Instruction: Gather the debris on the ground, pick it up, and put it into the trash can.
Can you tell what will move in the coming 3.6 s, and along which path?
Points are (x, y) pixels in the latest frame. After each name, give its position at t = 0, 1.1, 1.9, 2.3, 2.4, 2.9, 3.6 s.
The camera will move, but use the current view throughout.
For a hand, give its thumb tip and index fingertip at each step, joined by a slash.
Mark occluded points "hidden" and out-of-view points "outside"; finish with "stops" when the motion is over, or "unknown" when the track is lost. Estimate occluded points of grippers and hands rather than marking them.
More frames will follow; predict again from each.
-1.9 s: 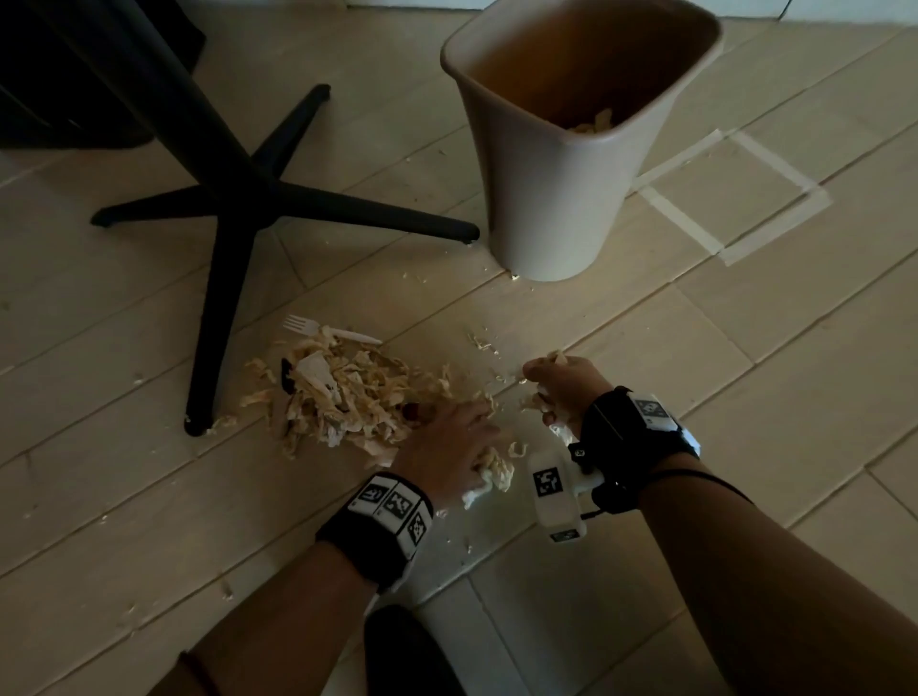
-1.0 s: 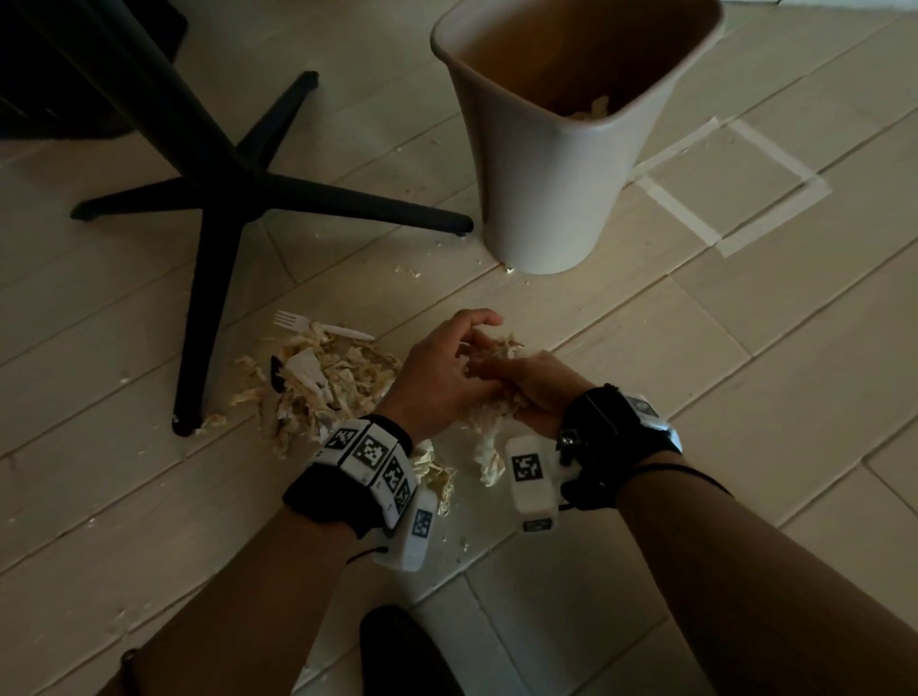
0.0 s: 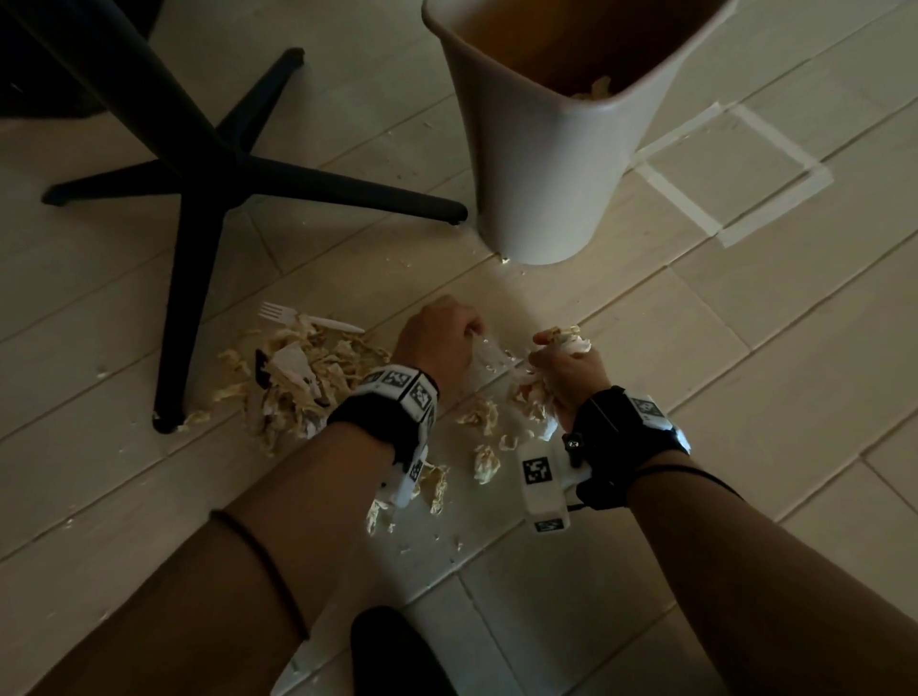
handful of shredded paper scraps: (545, 376) (530, 396) (583, 164) outside outside outside hidden
left hand: (464, 335)/(480, 331) (501, 403)/(501, 383) (549, 217)/(572, 27) (464, 155)/(491, 8) (440, 161)/(462, 51) (310, 293)/(323, 248) (312, 404)/(323, 362)
right hand: (535, 361)/(534, 345) (498, 358)/(503, 371) (527, 150)/(526, 126) outside outside outside outside

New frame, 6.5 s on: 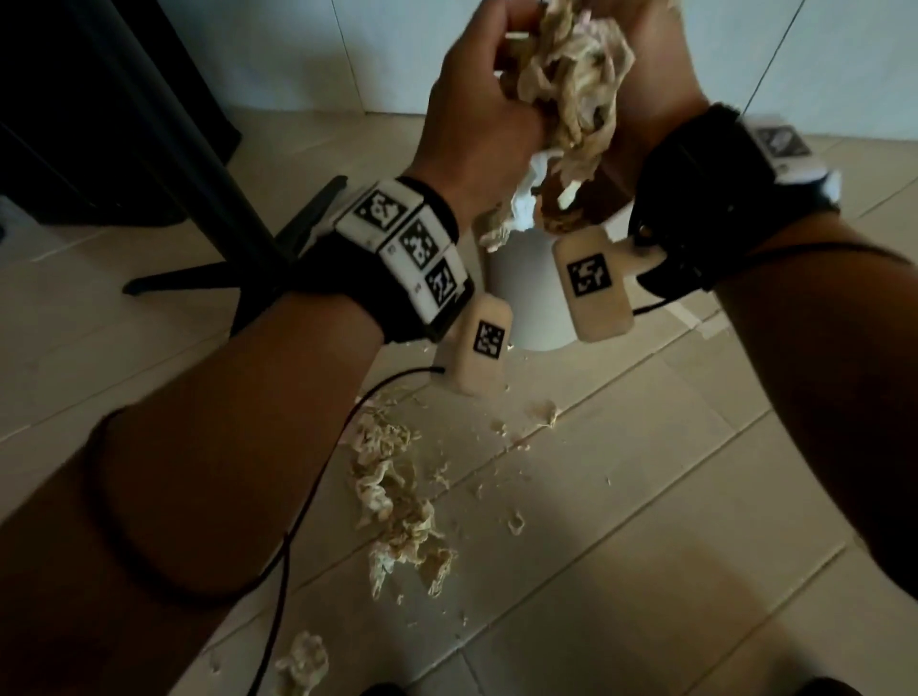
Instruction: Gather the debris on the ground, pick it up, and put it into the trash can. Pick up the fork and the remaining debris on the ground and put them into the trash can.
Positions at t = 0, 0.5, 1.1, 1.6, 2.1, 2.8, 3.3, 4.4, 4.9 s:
large clump of crumpled paper scraps: (571, 89) (579, 215) (545, 200) stops
left hand: (570, 112)/(550, 51) (577, 208)/(565, 187) (374, 267)/(384, 274) (361, 373)/(359, 352) (462, 358)/(446, 325) (439, 387)/(442, 362) (504, 376)/(513, 353) (516, 357)/(509, 352) (454, 415)/(468, 414)

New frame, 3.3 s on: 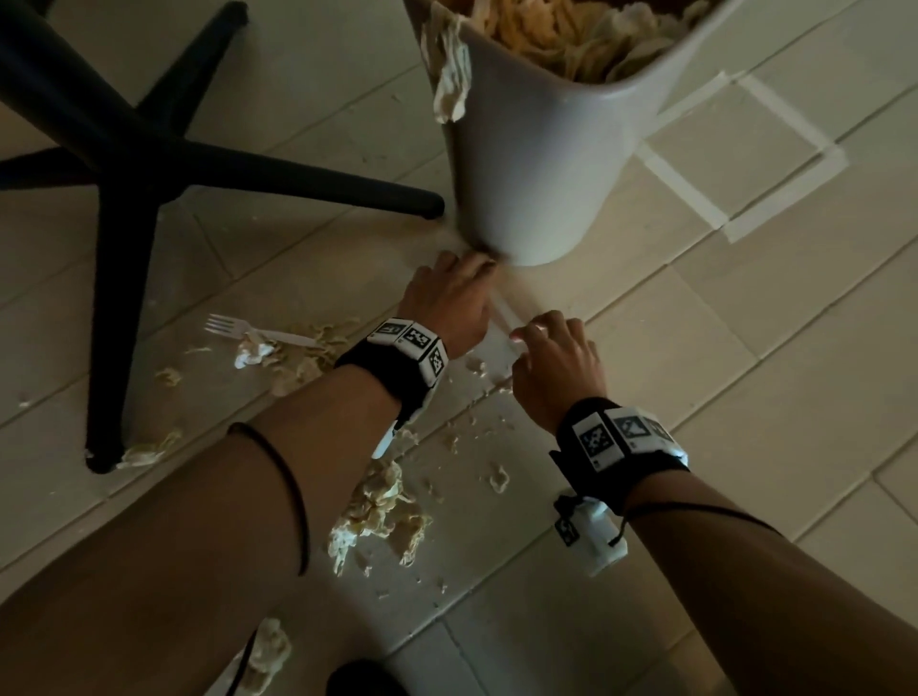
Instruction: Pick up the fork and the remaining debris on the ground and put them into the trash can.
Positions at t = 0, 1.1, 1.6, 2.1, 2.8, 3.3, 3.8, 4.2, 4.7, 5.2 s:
pile of shredded paper debris: (379, 509) (379, 509) (379, 509) (383, 499) (345, 471) (318, 516) (326, 537) (337, 534) (333, 547) (339, 539)
white plastic fork: (258, 333) (258, 333) (258, 333) (270, 351) (295, 360) (365, 447) (353, 461) (361, 430) (396, 483) (403, 485)
left hand: (481, 301)/(492, 269) (496, 275)/(487, 268) (419, 356)/(437, 352) (409, 356)/(370, 315) (264, 340)/(228, 339) (272, 411)/(269, 379) (322, 462)/(326, 436) (357, 433)/(353, 375) (323, 427)/(344, 380) (272, 473)/(286, 429)
right hand: (524, 359)/(511, 332) (538, 365)/(536, 349) (532, 341)/(530, 308) (455, 433)/(455, 383) (463, 396)/(483, 350) (406, 425)/(393, 377) (361, 437)/(364, 403) (360, 448)/(378, 407) (390, 415)/(391, 395) (392, 441)/(372, 416)

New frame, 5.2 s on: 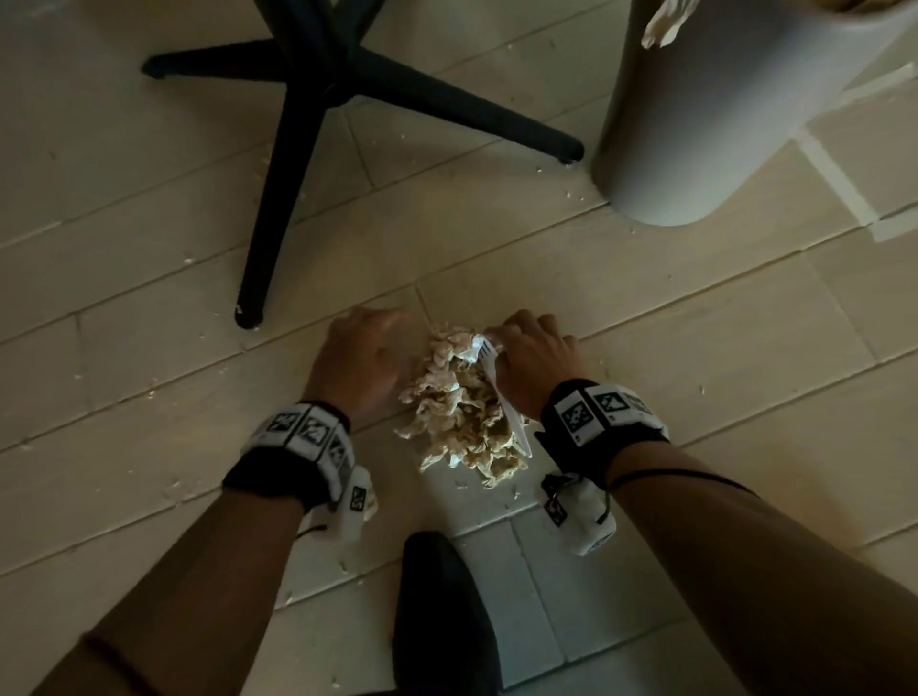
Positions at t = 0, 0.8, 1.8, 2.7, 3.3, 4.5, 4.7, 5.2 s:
pile of shredded paper debris: (462, 409) (468, 406) (491, 435) outside outside outside stops
white plastic fork: (502, 395) (490, 377) (494, 418) hidden hidden outside stops
long crumpled paper strip: (668, 20) (668, 20) (668, 20) (668, 20) (668, 20) (668, 20) outside outside
left hand: (392, 356)/(406, 324) (449, 449)/(448, 340) (479, 453)/(504, 369) outside outside (555, 92)/(556, 88) (692, 1)/outside outside
right hand: (501, 353)/(483, 330) (484, 412)/(495, 353) (490, 469)/(502, 389) outside outside (577, 231)/(545, 206) (587, 304)/(570, 280) (547, 453)/(550, 392)

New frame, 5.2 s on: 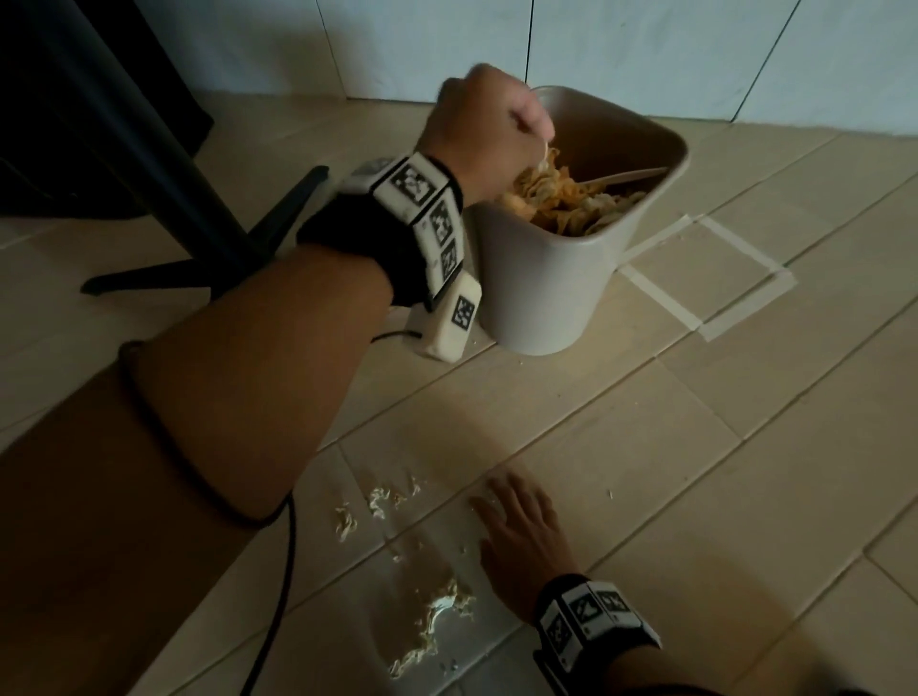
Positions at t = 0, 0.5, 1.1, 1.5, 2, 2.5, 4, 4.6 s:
small bunch of paper crumbs: (433, 620) (433, 620) (436, 619) (471, 602) (461, 598) (452, 593) (500, 586) (490, 596)
left hand: (541, 133)/(551, 127) (405, 347)/(426, 328) (393, 539)/(395, 493) (455, 591)/(446, 529) (480, 543)/(467, 498) (424, 658)/(402, 601) (489, 593)/(488, 535) (488, 595)/(495, 529)
right hand: (483, 594)/(476, 527) (497, 504)/(473, 483) (485, 532)/(472, 485) (538, 540)/(551, 495) (518, 549)/(527, 504) (561, 522)/(563, 485) (527, 582)/(511, 540) (516, 571)/(498, 523)

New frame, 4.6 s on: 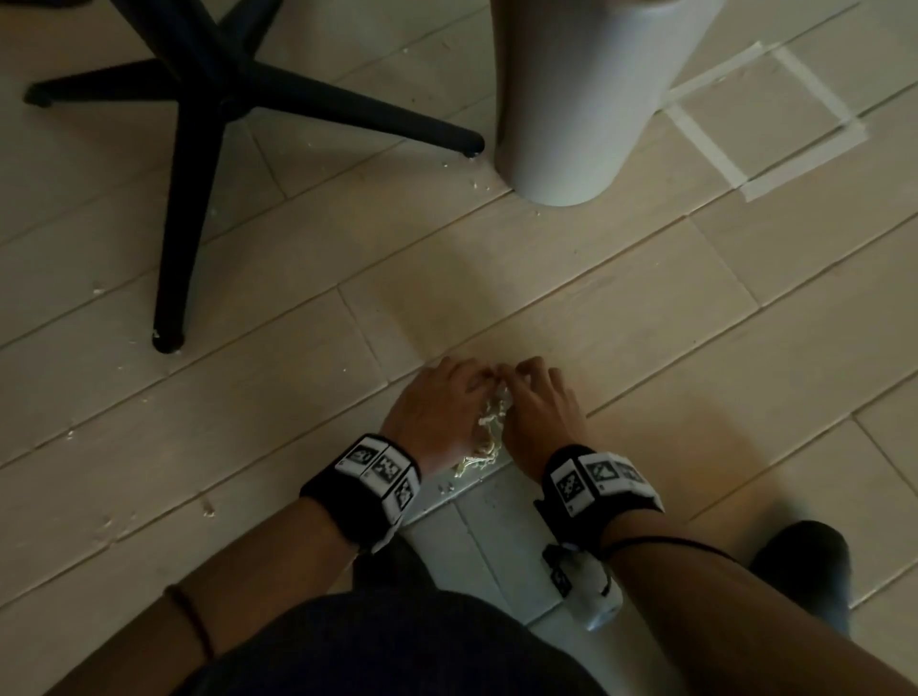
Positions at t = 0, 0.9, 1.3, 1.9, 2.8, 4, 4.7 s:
small bunch of paper crumbs: (488, 433) (483, 429) (485, 426) (518, 124) outside hidden hidden
left hand: (486, 432)/(497, 377) (491, 445)/(484, 398) (484, 423)/(484, 421) (533, 98)/(531, 94) outside (484, 457)/(477, 435) (476, 435)/(471, 434)
right hand: (515, 413)/(500, 372) (495, 412)/(472, 412) (512, 384)/(505, 386) (525, 431)/(513, 417) (502, 457)/(498, 427) (501, 446)/(498, 419) (501, 424)/(503, 417)

